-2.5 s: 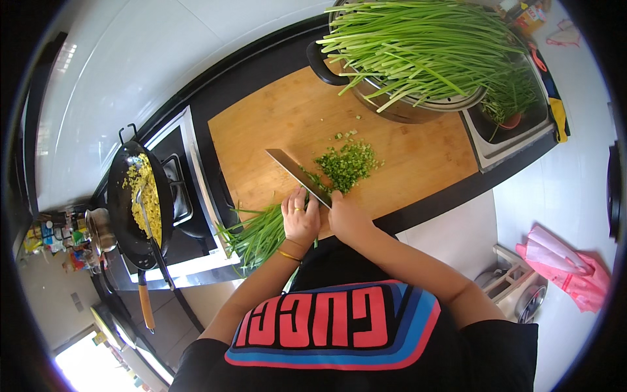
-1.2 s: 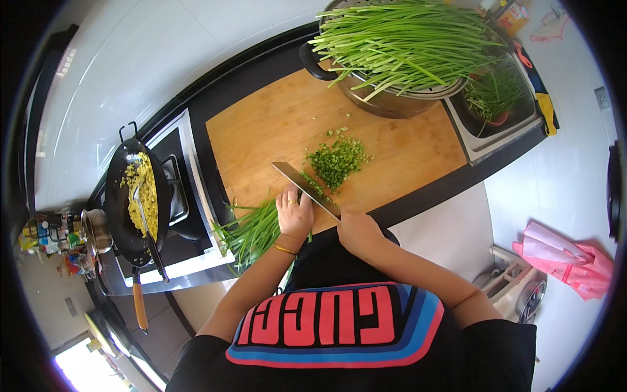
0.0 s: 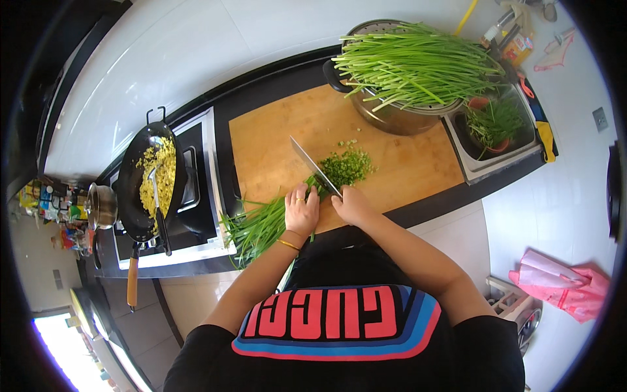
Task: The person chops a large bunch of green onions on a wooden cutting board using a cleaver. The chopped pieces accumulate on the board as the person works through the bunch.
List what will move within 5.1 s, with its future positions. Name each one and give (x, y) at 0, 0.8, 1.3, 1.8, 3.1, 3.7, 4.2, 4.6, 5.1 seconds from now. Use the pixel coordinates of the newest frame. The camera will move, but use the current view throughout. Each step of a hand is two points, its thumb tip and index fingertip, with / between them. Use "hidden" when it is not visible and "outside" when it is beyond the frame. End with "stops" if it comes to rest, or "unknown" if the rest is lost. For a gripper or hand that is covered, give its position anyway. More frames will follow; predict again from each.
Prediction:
steel cleaver: (316, 169) (315, 194) (315, 193) (311, 190) (320, 185) (318, 197) (314, 195) (302, 181) (301, 175)
right hand: (332, 197)/(341, 198) (342, 224)/(349, 224) (343, 229)/(348, 227) (338, 224)/(343, 221) (346, 218)/(350, 218) (348, 230)/(352, 226) (346, 229)/(348, 224) (330, 213)/(333, 210) (326, 202)/(330, 200)

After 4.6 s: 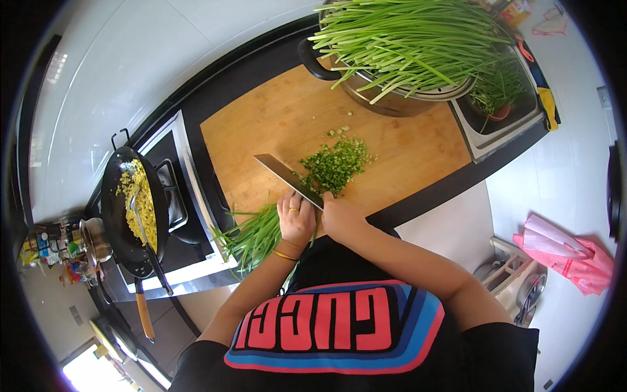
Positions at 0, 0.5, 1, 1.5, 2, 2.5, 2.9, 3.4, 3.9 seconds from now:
steel cleaver: (292, 180) (290, 173) (291, 169) (295, 172) (308, 169) (312, 193) (313, 195) (310, 197) (307, 198)
left hand: (310, 203)/(309, 195) (309, 197)/(308, 191) (312, 215)/(295, 192) (307, 206)/(303, 186) (307, 204)/(303, 185) (309, 206)/(300, 187) (305, 208)/(301, 192) (303, 213)/(306, 198) (303, 214)/(305, 201)
right hand: (328, 212)/(331, 206) (322, 199)/(326, 195) (322, 197)/(328, 190) (326, 201)/(332, 194) (333, 198)/(340, 198) (343, 225)/(350, 223) (345, 230)/(351, 227) stops

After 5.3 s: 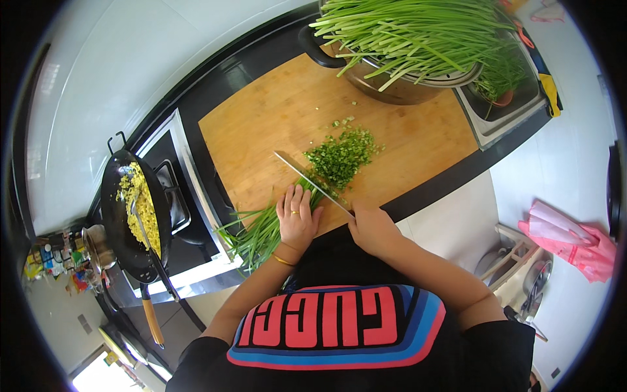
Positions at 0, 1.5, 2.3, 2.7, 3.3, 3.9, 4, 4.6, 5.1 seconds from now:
steel cleaver: (315, 184) (312, 168) (317, 173) (315, 175) (325, 191) (319, 187) (317, 189) (319, 194) (317, 194)
right hand: (350, 217)/(356, 209) (348, 203)/(354, 203) (347, 207)/(352, 205) (345, 207)/(350, 203) (359, 225)/(364, 222) (357, 223)/(362, 221) (357, 224)/(363, 223) (357, 230)/(362, 224) (356, 229)/(361, 223)

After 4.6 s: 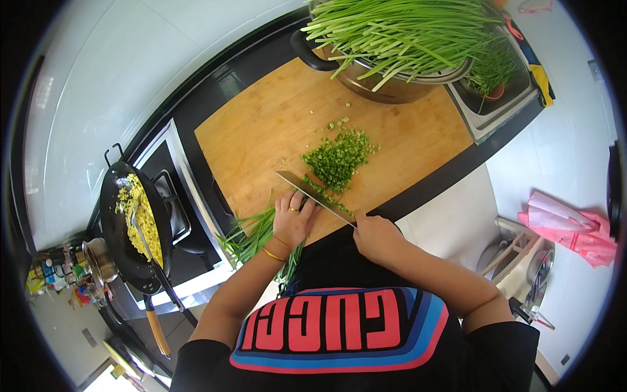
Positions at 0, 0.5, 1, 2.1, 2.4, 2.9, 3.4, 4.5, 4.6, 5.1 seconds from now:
steel cleaver: (317, 197) (316, 197) (297, 182) (323, 181) (319, 191) (313, 193) (312, 194) (315, 192) (315, 194) (310, 196)
right hand: (358, 231)/(362, 224) (357, 230)/(361, 224) (334, 213)/(338, 206) (356, 215)/(362, 213) (358, 223)/(363, 219) (352, 224)/(353, 219) (352, 223)/(353, 217) (354, 223)/(357, 218) (355, 225)/(358, 220) (351, 226)/(353, 219)

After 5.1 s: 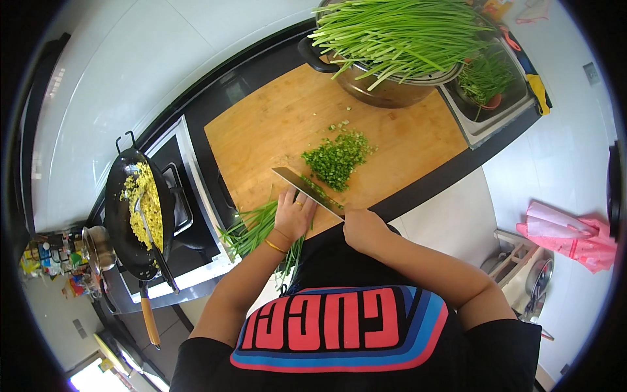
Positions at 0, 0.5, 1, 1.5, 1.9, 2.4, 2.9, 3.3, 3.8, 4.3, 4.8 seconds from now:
steel cleaver: (311, 192) (311, 190) (315, 180) (321, 172) (317, 172) (320, 169) (323, 169) (300, 193) (295, 202) (300, 198) (352, 169)
bunch of green onions: (265, 224) (266, 224) (267, 223) (266, 221) (266, 225) (271, 218) (269, 218) (275, 217) stops
left hand: (314, 206)/(313, 194) (315, 205)/(315, 194) (315, 203)/(313, 195) (318, 211)/(308, 196) (314, 210)/(291, 183) (314, 197)/(295, 171) (323, 215)/(285, 176) (307, 231)/(261, 192) (303, 225)/(266, 201) (304, 231)/(264, 200) (315, 221)/(293, 182)
right hand: (348, 222)/(350, 217) (346, 219)/(348, 211) (348, 208)/(350, 204) (347, 202)/(352, 200) (345, 203)/(350, 199) (348, 200)/(354, 197) (350, 201)/(357, 198) (338, 220)/(346, 219) (332, 229)/(341, 229) (333, 228)/(342, 230) (370, 209)/(374, 211)

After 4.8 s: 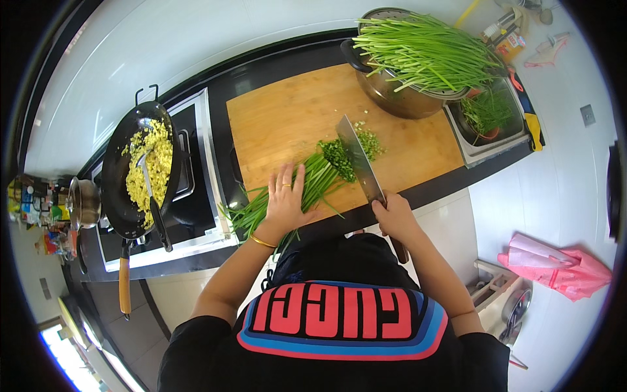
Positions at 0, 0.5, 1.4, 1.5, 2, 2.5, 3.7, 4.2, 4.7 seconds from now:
steel cleaver: (362, 163) (369, 160) (351, 164) (347, 165) (330, 176) (332, 178) (331, 168) (326, 178) (317, 169)
left hand: (317, 209)/(304, 167) (314, 204)/(315, 202) (322, 189)/(320, 174) (321, 190)/(320, 176) (321, 192)/(317, 176) (317, 194)/(318, 181) stops
right hand: (374, 201)/(376, 205) (381, 198)/(384, 204) (370, 201)/(374, 204) (367, 201)/(371, 204) (361, 207)/(365, 209) (364, 210)/(367, 210) (363, 203)/(367, 202) (362, 213)/(363, 212) (345, 201)/(347, 198)

